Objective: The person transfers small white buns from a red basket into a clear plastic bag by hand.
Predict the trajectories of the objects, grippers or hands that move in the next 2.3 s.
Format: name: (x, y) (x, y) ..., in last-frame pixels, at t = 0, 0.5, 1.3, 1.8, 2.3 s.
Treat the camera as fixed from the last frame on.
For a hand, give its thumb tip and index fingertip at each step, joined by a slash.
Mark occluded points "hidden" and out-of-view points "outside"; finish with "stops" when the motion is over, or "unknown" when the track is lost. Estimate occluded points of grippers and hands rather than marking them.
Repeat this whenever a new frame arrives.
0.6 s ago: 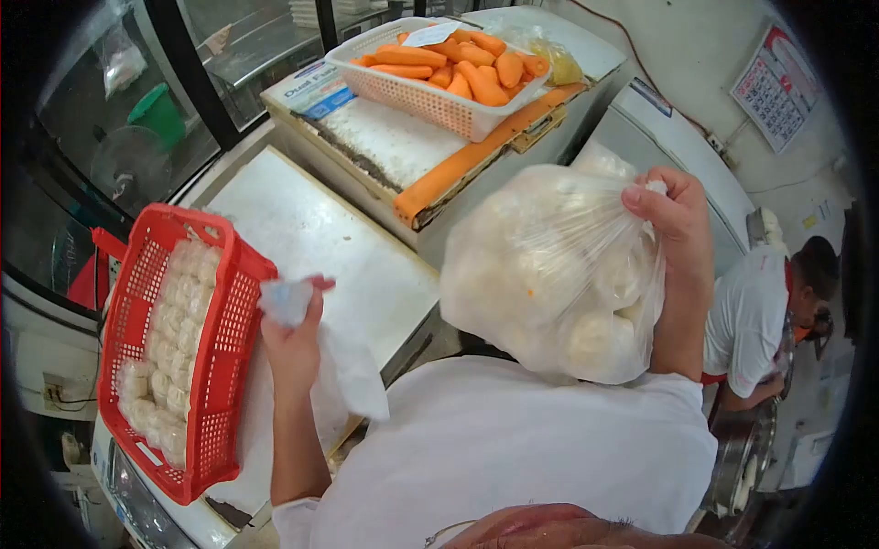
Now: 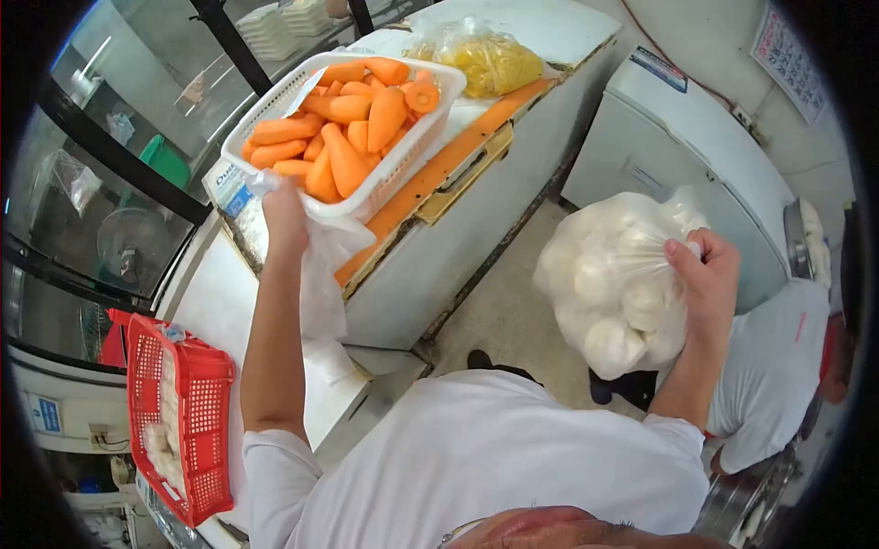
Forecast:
clear plastic bag full of white buns: (618, 281) (594, 228) (246, 190) (232, 164) (206, 181)
empty clear plastic bag: (321, 268) (348, 192) (269, 513) outside (242, 527)
white basket of carrots: (343, 130) (364, 84) (332, 110) stops
left hand: (295, 174)/(302, 177) (321, 111)/(327, 128) (208, 506)/(204, 494) (228, 546)/(226, 540) (207, 514)/(204, 507)
right hand: (670, 244)/(692, 272) (686, 163)/(714, 187) (180, 86)/(197, 76) (193, 117)/(207, 106) (215, 208)/(193, 166)

